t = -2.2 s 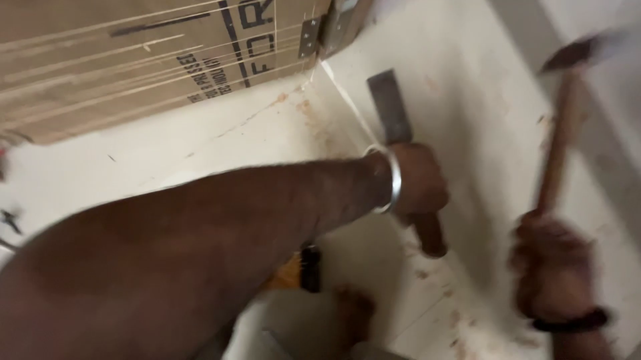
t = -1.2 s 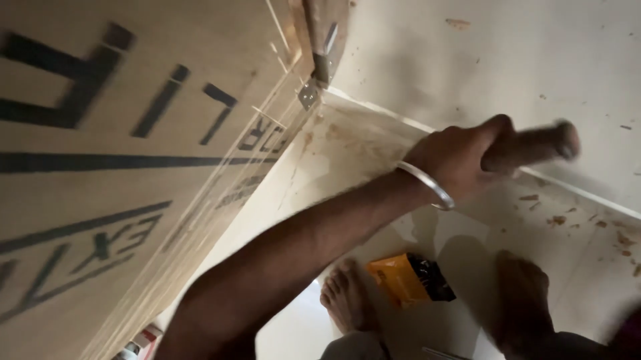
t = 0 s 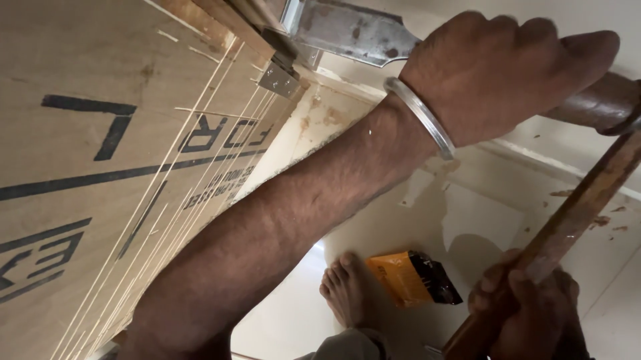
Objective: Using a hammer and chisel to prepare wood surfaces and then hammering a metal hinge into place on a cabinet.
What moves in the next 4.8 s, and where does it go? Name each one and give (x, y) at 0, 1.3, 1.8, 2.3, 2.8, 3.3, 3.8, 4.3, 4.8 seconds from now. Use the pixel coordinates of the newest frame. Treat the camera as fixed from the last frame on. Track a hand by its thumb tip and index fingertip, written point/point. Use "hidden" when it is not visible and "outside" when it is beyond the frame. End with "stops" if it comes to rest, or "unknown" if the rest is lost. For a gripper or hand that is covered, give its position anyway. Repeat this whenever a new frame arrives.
steel chisel with wooden handle: (471, 68) (454, 79) (442, 64) (447, 62) (413, 79) (435, 74) (431, 68) (463, 136) (354, 128)
hammer with wooden handle: (561, 230) (628, 222) (603, 238) (556, 235) (552, 236) (555, 232) (571, 210) outside (568, 201)
left hand: (568, 55)/(568, 40) (565, 96)/(535, 82) (562, 77)/(519, 78) (552, 84)/(517, 74) (515, 108)/(477, 85) (497, 82)/(500, 68) (489, 74)/(492, 66) (508, 166)/(528, 150) (418, 119)/(452, 96)
right hand: (518, 272)/(509, 258) (594, 239)/(577, 203) (560, 267)/(552, 235) (517, 251)/(513, 230) (495, 259)/(494, 241) (613, 268)/(597, 253) (519, 232)/(514, 226) (637, 219)/(628, 215) (562, 191)/(555, 185)

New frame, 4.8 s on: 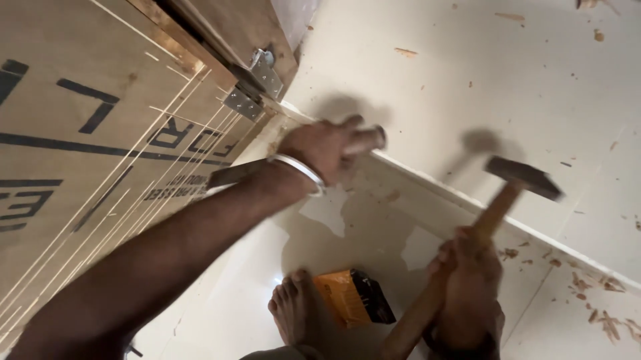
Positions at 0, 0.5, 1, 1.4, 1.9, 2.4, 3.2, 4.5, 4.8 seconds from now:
steel chisel with wooden handle: (298, 160) (282, 124) (270, 201) (320, 207) (404, 175) (390, 152) (387, 149) (388, 133) (377, 141)
hammer with wooden handle: (471, 245) (458, 216) (451, 234) (506, 220) (506, 220) (506, 220) (502, 251) (467, 268) (536, 287)
left hand: (353, 160)/(380, 145) (321, 110)/(286, 41) (317, 223)/(320, 198) (352, 246)/(352, 221) (453, 199)/(442, 185) (418, 178)/(437, 156) (409, 173)/(436, 152) (409, 168)/(430, 141) (402, 165)/(429, 144)
right hand: (463, 235)/(461, 230) (446, 216)/(464, 206) (432, 209)/(442, 197) (367, 234)/(374, 214) (472, 231)/(476, 227) (498, 248)/(520, 246) (484, 262)/(481, 252) (459, 276)/(443, 262) (493, 293)/(493, 280)

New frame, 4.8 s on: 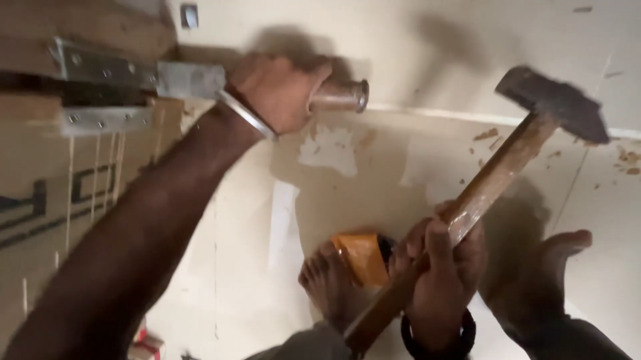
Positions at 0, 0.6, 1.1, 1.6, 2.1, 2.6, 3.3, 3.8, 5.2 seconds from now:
steel chisel with wooden handle: (262, 88) (269, 82) (265, 83) (290, 86) (212, 130) (152, 149) (184, 173) (180, 164) (208, 149)
hammer with wooden handle: (471, 205) (444, 216) (488, 197) (477, 181) (462, 171) (434, 151) (415, 143) (407, 141) (407, 141)
left hand: (307, 104)/(327, 63) (311, 100)/(324, 60) (306, 101)/(321, 65) (331, 107)/(341, 69) (262, 120)/(250, 71) (202, 123)/(180, 70) (235, 164)/(225, 148) (225, 139)/(207, 88) (225, 124)/(164, 77)
right hand: (439, 221)/(438, 205) (437, 230)/(428, 236) (475, 201)/(469, 191) (454, 192)/(451, 185) (440, 184)/(445, 166) (399, 172)/(450, 135) (384, 165)/(433, 126) (347, 164)/(370, 131) (315, 166)/(314, 149)

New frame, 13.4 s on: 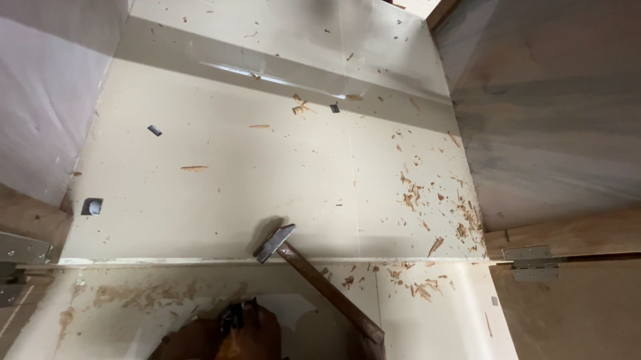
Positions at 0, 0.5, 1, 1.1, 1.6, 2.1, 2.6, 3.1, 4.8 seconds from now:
hammer with wooden handle: (320, 285) (320, 285) (320, 285) (320, 285) (320, 285) (320, 285) (276, 278) (253, 277) hidden
orange and black plastic packet: (236, 330) (231, 322) (236, 321) (234, 320) (231, 330) (210, 351) (210, 351) (210, 351) hidden
left hand: (252, 312)/(246, 309) (208, 328)/(212, 323) (212, 319)/(217, 313) (213, 316)/(215, 314) (211, 304)/(203, 305) (163, 303)/(167, 292) (140, 287)/(141, 280) (206, 290)/(204, 280) outside

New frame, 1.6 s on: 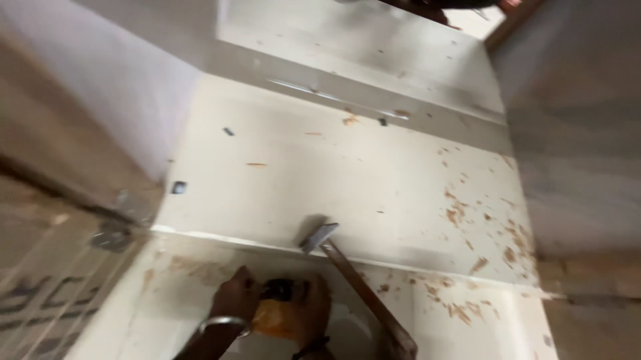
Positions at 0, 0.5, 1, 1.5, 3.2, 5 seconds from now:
hammer with wooden handle: (359, 285) (359, 285) (317, 269) (300, 262) hidden hidden
orange and black plastic packet: (275, 308) (256, 324) (256, 324) (256, 324) hidden hidden
left hand: (261, 281)/(254, 281) (222, 272)/(225, 263) (211, 252)/(212, 246) (262, 265)/(260, 256) (30, 239)/(25, 225) outside
right hand: (295, 295)/(297, 293) (296, 314)/(312, 301) (310, 279)/(314, 266) (310, 286)/(315, 260) unknown

